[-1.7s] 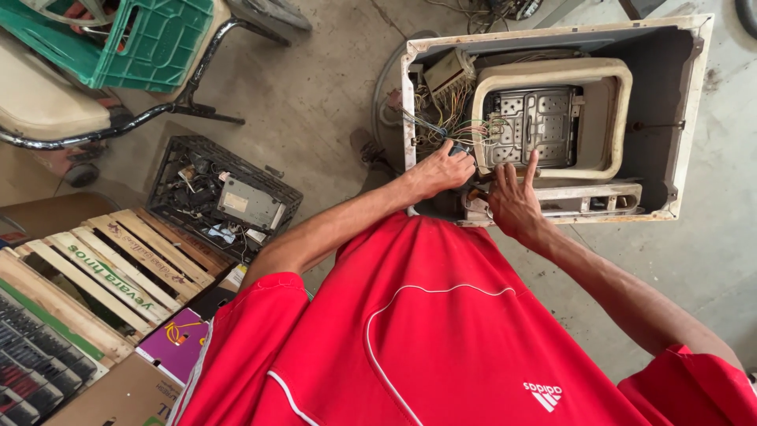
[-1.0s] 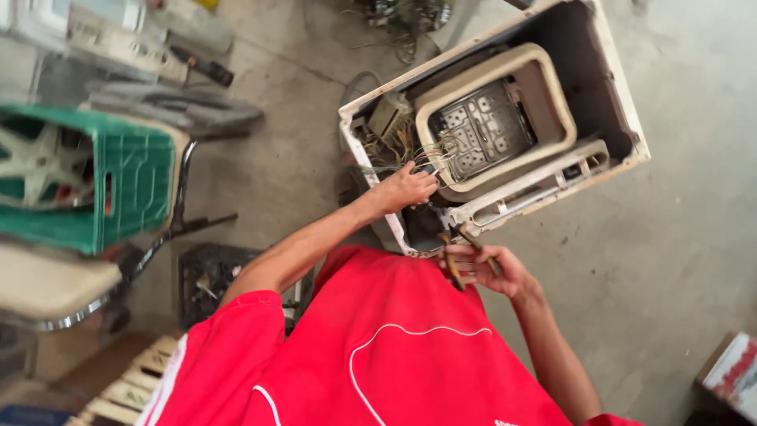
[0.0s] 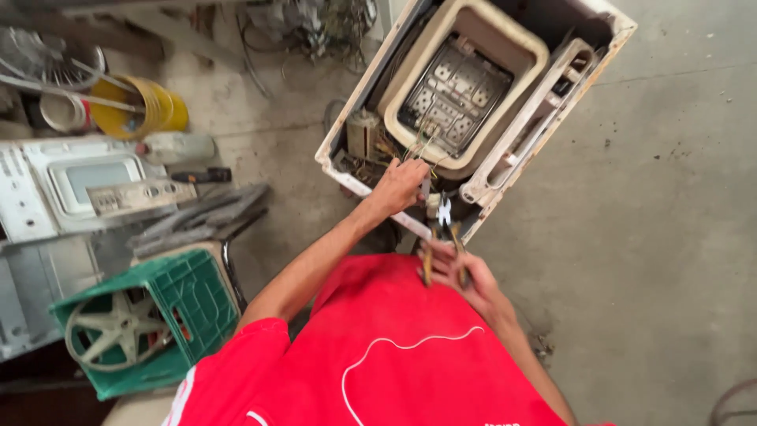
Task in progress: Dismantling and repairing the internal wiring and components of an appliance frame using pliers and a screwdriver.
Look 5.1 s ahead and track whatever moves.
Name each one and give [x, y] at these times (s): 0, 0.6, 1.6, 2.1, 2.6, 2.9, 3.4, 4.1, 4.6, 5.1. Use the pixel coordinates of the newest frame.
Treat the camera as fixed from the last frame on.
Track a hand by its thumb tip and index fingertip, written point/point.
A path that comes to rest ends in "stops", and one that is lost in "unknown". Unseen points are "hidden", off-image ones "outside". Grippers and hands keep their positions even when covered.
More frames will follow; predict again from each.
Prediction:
yellow and black handled pliers: [444, 240] [397, 269] [411, 226] [418, 225] [410, 223] [404, 217] [415, 227] [417, 232] [424, 230] [427, 228]
dark drain pump with cream plastic housing: [426, 189] [414, 197] [414, 195] [414, 194] [412, 190] [410, 190] [413, 190] [415, 197] stops
left hand: [423, 198]/[422, 179] [407, 212]/[407, 203] [414, 209]/[399, 170] [404, 214]/[416, 171] [396, 200]/[417, 167] [397, 201]/[413, 168] [400, 202]/[416, 168] [398, 199]/[425, 178] stops
right hand: [454, 270]/[433, 240] [389, 290]/[387, 265] [399, 254]/[405, 230] [407, 253]/[408, 226] [394, 250]/[401, 230] [378, 239]/[389, 218] [397, 256]/[402, 229] [418, 258]/[416, 240] [442, 236]/[424, 231] [434, 232]/[421, 222]

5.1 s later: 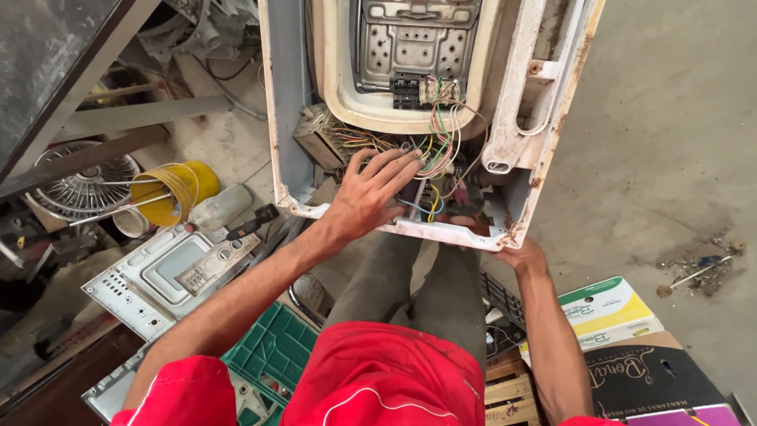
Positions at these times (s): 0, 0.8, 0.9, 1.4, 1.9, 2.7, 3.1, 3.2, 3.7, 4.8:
yellow and black handled pliers: [468, 214] [536, 281] [549, 238] [482, 201] [488, 199] [488, 194] [490, 195] [496, 196] [484, 193] [481, 188]
dark drain pump with cream plastic housing: [422, 195] [417, 182] [416, 184] [402, 178] stops
left hand: [405, 201]/[419, 163] [405, 209]/[406, 150] [407, 211]/[403, 148] [395, 200]/[388, 145] stops
right hand: [481, 217]/[458, 207] [533, 293]/[541, 265] [567, 257]/[545, 225] [503, 240]/[484, 203] [515, 231]/[496, 195] [502, 224]/[493, 191] [510, 222]/[500, 192] [517, 222]/[504, 194] [503, 224]/[495, 189] [510, 220]/[493, 189]

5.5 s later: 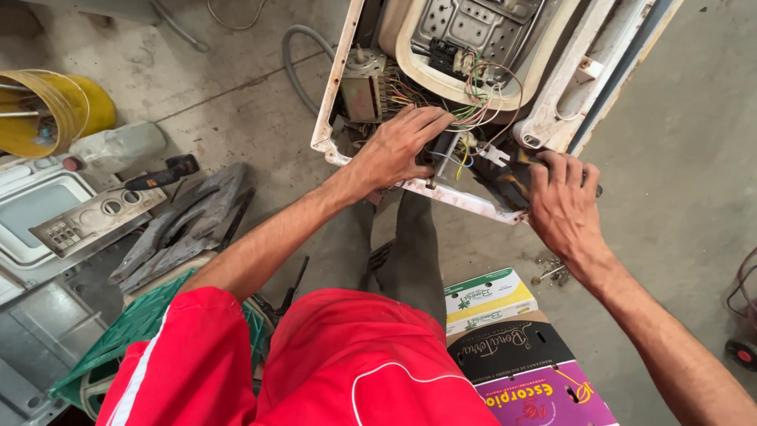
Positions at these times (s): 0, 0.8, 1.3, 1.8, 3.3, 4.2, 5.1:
yellow and black handled pliers: [518, 172] [518, 177] [538, 181] [547, 174] [590, 232] [641, 27] outside
dark drain pump with cream plastic housing: [448, 153] [448, 146] [484, 128] [493, 129] [449, 143] [455, 151] [456, 147]
left hand: [433, 170]/[454, 117] [435, 171]/[453, 113] [488, 165]/[480, 92] [501, 147]/[476, 78] [482, 150]/[440, 116] [517, 138]/[447, 92] outside
right hand: [535, 187]/[538, 166] [524, 214]/[550, 176] [546, 208]/[563, 186] [574, 198]/[578, 173] [618, 278]/[607, 226] [602, 89]/[621, 38] [542, 180]/[543, 159]

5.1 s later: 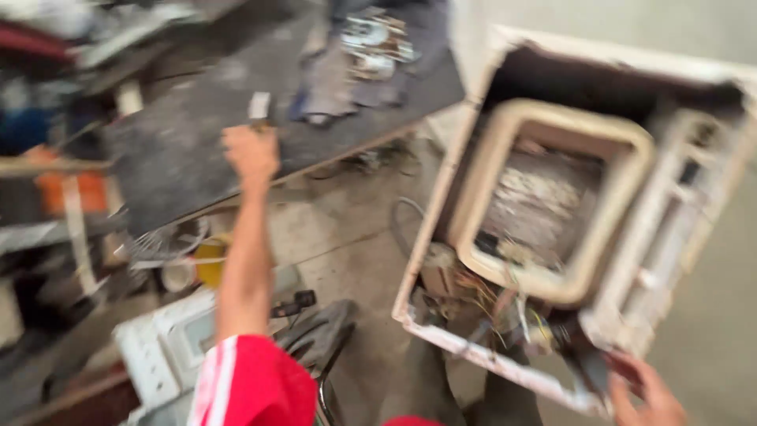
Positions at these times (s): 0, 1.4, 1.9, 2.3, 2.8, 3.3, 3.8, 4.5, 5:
dark drain pump with cream plastic housing: [520, 329] [541, 328] [537, 337] [539, 334] [532, 343] [535, 348] [522, 341] stops
left hand: [270, 130]/[251, 133] [546, 341]/[536, 323] [530, 353]/[530, 332] [550, 367]/[560, 317] [533, 362]/[528, 337] [546, 365]/[529, 342] [517, 345]/[515, 336] [519, 337]/[520, 336] [525, 346]/[526, 339]
right hand: [613, 376]/[612, 353] [550, 336]/[553, 330] [499, 399]/[494, 391] [539, 346]/[529, 327] [545, 334]/[533, 323] [547, 344]/[534, 331] [551, 335]/[536, 324] [538, 338]/[528, 338] [483, 346]/[509, 337]

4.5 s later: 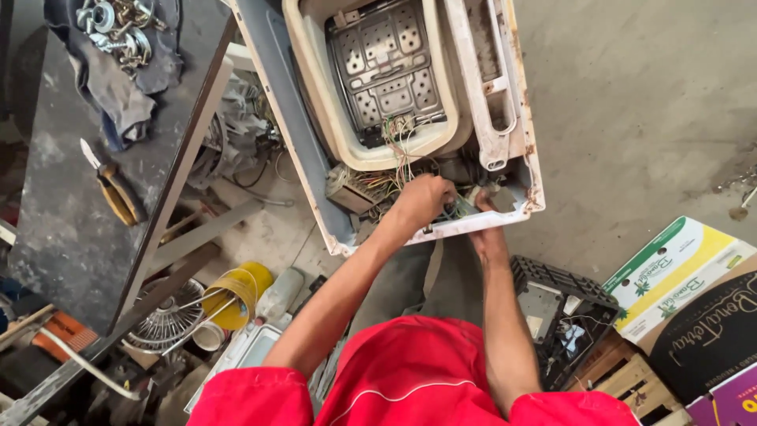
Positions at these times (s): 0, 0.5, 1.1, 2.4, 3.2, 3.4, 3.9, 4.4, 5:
dark drain pump with cream plastic housing: [464, 202] [471, 205] [470, 205] [478, 202] [482, 201] [478, 205] [477, 200] [473, 206] [478, 193]
left hand: [452, 201]/[453, 200] [462, 204]/[462, 197] [460, 195]/[455, 197] [487, 192]/[466, 196] [475, 176]/[465, 179] [471, 178]/[463, 177] [494, 179]/[476, 176] [480, 163]/[473, 170] [475, 172]/[468, 166]
right hand: [480, 189]/[474, 195] [451, 228]/[467, 205] [463, 207]/[467, 203] [486, 188]/[484, 205] [482, 189]/[480, 187] [485, 186]/[478, 193] [476, 191]/[468, 190] [466, 194]/[462, 188] [466, 193]/[466, 187]

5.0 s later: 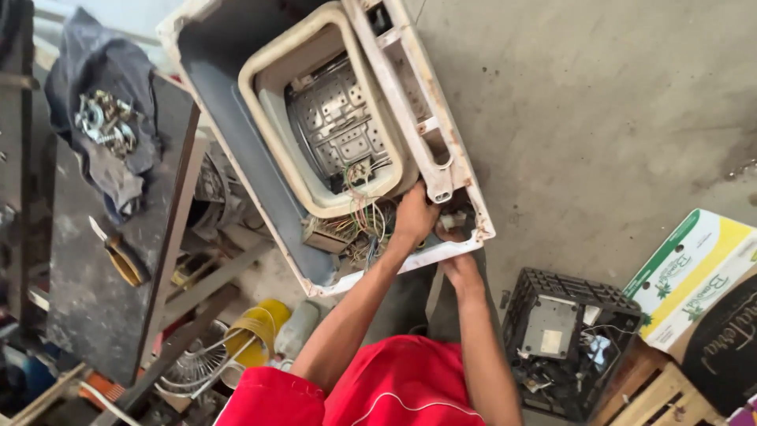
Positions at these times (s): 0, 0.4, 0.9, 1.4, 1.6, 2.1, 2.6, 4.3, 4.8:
left hand: [439, 201]/[434, 195] [445, 200]/[441, 201] [474, 197]/[460, 185] [491, 184]/[488, 183] [486, 188]/[485, 188] [466, 195]/[462, 189] [450, 198]/[451, 197] [357, 391]/[358, 381] [118, 304]/[105, 302]
right hand: [434, 222]/[437, 215] [491, 257]/[497, 249] [499, 168]/[505, 158] [455, 165]/[474, 157] [452, 169]/[468, 161] [453, 171]/[467, 166] [444, 172]/[461, 167] unknown

